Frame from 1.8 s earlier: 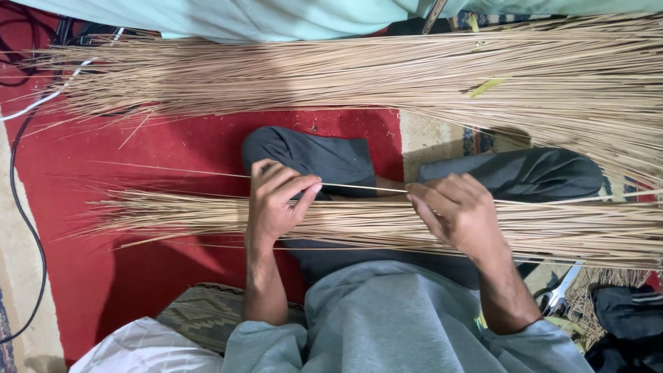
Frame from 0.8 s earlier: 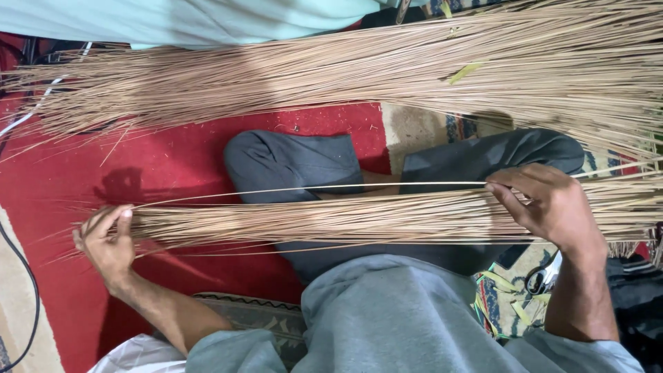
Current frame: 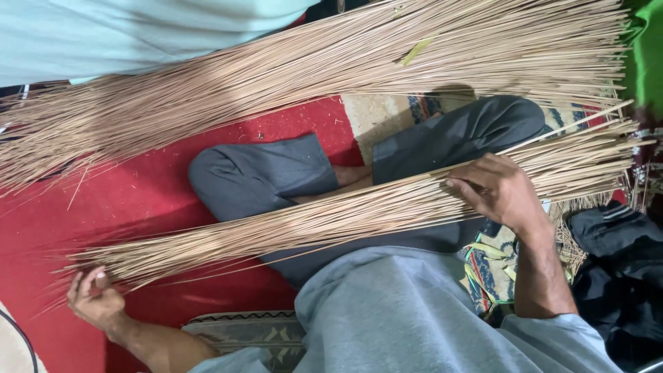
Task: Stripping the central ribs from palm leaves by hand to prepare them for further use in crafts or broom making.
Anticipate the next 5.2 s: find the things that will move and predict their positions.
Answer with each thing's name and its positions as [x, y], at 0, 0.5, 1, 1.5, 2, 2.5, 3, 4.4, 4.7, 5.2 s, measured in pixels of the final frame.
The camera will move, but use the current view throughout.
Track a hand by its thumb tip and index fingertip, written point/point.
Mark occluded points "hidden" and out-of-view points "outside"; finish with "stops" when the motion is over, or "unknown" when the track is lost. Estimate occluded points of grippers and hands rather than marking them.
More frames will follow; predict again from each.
small bundle of palm ribs: [357, 212] [357, 212] [357, 212] [357, 212] [358, 219] [353, 212] [334, 228] [344, 209] stops
left hand: [103, 276]/[102, 267] [102, 277]/[105, 268] [53, 269]/[47, 273] [302, 193]/[289, 155] [353, 244]/[349, 198] [330, 219]/[330, 204] [313, 234]/[314, 221] [314, 225]/[312, 195] [322, 235]/[318, 191] [329, 242]/[323, 189]
right hand: [452, 185]/[455, 182] [453, 187]/[452, 179] [450, 188]/[444, 174] [404, 236]/[400, 180] [400, 236]/[366, 198] [394, 214]/[382, 192] [380, 227]/[370, 207] [418, 206]/[393, 174] [413, 215]/[383, 171] [401, 225]/[377, 175]

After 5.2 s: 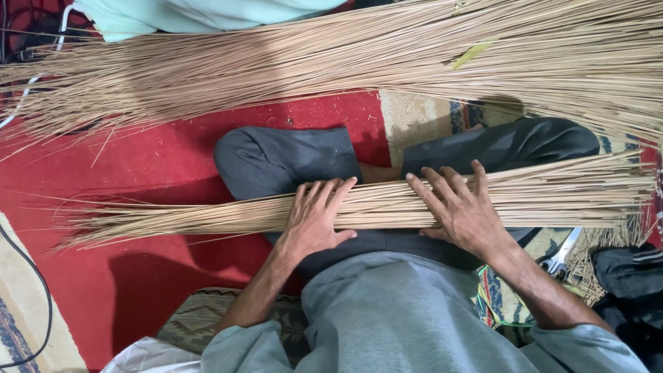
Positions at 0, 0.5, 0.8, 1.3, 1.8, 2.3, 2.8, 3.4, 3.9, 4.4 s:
single thin palm rib: hidden hidden hidden hidden hidden hidden hidden [408, 66] [392, 150] [383, 154]
left hand: [350, 234]/[353, 181] [365, 239]/[357, 174] [340, 154]/[334, 130] [296, 81]/[300, 71] [293, 76]/[298, 71] [293, 76]/[295, 68] [293, 76]/[293, 71] [236, 92]/[236, 77] [212, 142]/[218, 129] [178, 171]/[191, 145]
right hand: [424, 230]/[410, 175] [409, 241]/[406, 177] [417, 164]/[423, 126] [391, 61]/[388, 54] [390, 57]/[390, 46] [433, 42]/[432, 30] [464, 30]/[466, 20] [544, 27]/[537, 27] [570, 75]/[554, 63] [347, 166]/[341, 157]

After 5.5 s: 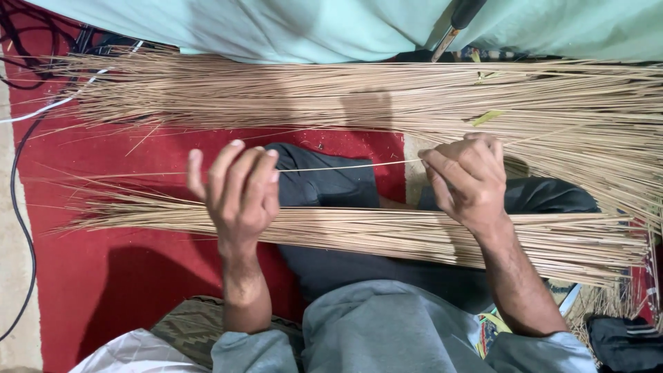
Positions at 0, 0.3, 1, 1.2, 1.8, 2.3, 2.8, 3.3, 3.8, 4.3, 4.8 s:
single thin palm rib: [363, 166] [362, 174] [363, 168] [362, 173] [364, 168] [363, 178] [366, 168] [366, 184] [367, 180] [363, 180] [381, 188]
left hand: [272, 170]/[274, 151] [345, 172]/[358, 165] [284, 162]/[291, 149] [347, 179]/[351, 160] [321, 164]/[328, 162] [389, 186]/[394, 168] [326, 168]/[332, 165] [391, 188]/[392, 173] [359, 180]/[361, 175] [330, 180]/[332, 181] [366, 186]/[366, 185]
right hand: [432, 159]/[426, 159] [400, 171]/[393, 170] [446, 173]/[441, 173] [431, 176]/[428, 176] [462, 168]/[463, 164] [420, 180]/[419, 173] [460, 165]/[466, 157] [414, 185]/[409, 180] [450, 176]/[439, 175] [513, 164]/[509, 158] [427, 191]/[424, 183]

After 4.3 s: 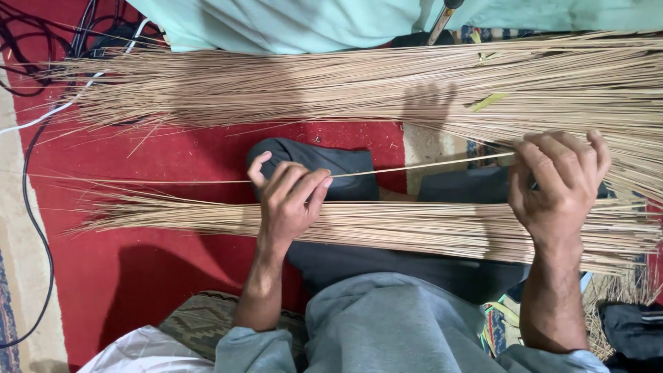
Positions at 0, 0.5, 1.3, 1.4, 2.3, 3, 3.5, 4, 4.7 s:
single thin palm rib: [363, 173] [380, 180] [395, 179] [396, 179] [402, 174] [401, 175] [400, 170] [399, 176] [392, 172]
left hand: [328, 174]/[330, 175] [365, 179]/[364, 178] [366, 181]/[372, 179] [373, 180]/[379, 178] [329, 175]/[334, 173] [310, 175]/[314, 171] [274, 173]/[275, 167] [285, 177]/[290, 172] [306, 175]/[309, 173]
right hand: [519, 151]/[514, 145] [429, 182]/[425, 174] [438, 178]/[438, 168] [433, 180]/[428, 177] [450, 176]/[450, 173] [433, 179]/[435, 178] [452, 174]/[453, 168] [443, 180]/[445, 179] [456, 176]/[455, 169]

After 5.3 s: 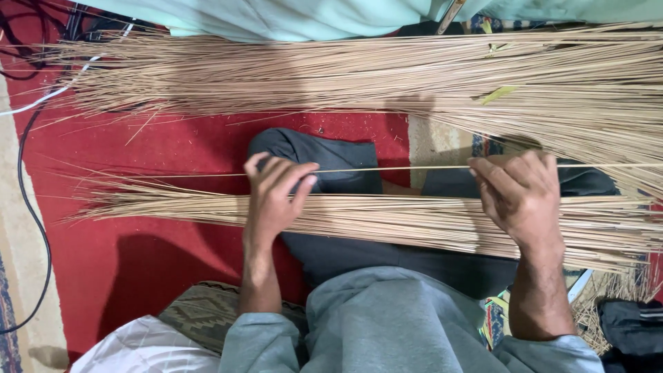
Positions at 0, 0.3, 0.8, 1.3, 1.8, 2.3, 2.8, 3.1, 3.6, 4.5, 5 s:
single thin palm rib: [388, 168] [385, 168] [374, 163] [369, 177] [366, 183] [368, 190] hidden hidden hidden hidden hidden
left hand: [316, 176]/[316, 169] [333, 171]/[339, 169] [295, 169]/[298, 167] [294, 179]/[296, 173] [292, 187]/[296, 179] [283, 191]/[297, 186] [283, 189]/[297, 178] [303, 166]/[305, 153] [395, 246]/[406, 175] [401, 228]/[399, 203] [401, 240]/[408, 188]
right hand: [477, 169]/[473, 161] [462, 169]/[460, 160] [514, 168]/[509, 160] [586, 195]/[572, 183] [614, 193]/[594, 183] [625, 200]/[603, 183] [612, 190]/[592, 176] [562, 150]/[551, 143] [406, 227]/[407, 165] [444, 235]/[426, 200] [440, 241]/[419, 189]

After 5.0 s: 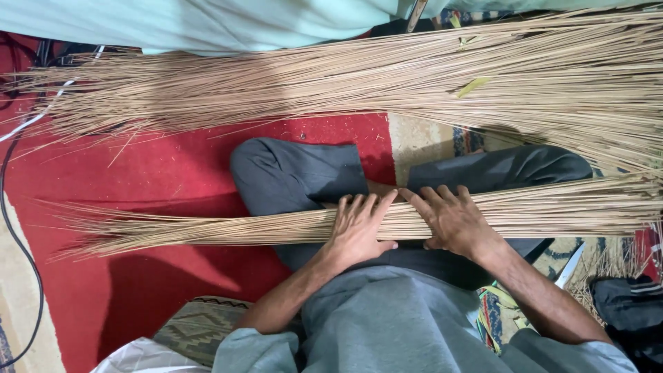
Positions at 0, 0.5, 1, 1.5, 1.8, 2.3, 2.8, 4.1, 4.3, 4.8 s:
single thin palm rib: hidden hidden hidden hidden hidden [396, 90] [385, 128] [368, 158] [363, 157] [346, 159]
left hand: [391, 246]/[393, 193] [374, 167]/[371, 139] [318, 90]/[321, 83] [314, 90]/[315, 85] [307, 86]/[311, 80] [247, 102]/[249, 86] [173, 156]/[181, 149] [265, 176]/[272, 173] [245, 188]/[251, 180] [269, 183]/[267, 170]
right hand: [429, 243]/[404, 193] [407, 180]/[414, 147] [405, 76]/[403, 70] [415, 76]/[410, 65] [415, 64]/[412, 55] [466, 86]/[456, 78] [487, 112]/[479, 102] [289, 189]/[278, 180] [320, 179]/[311, 168] [358, 167]/[354, 156]

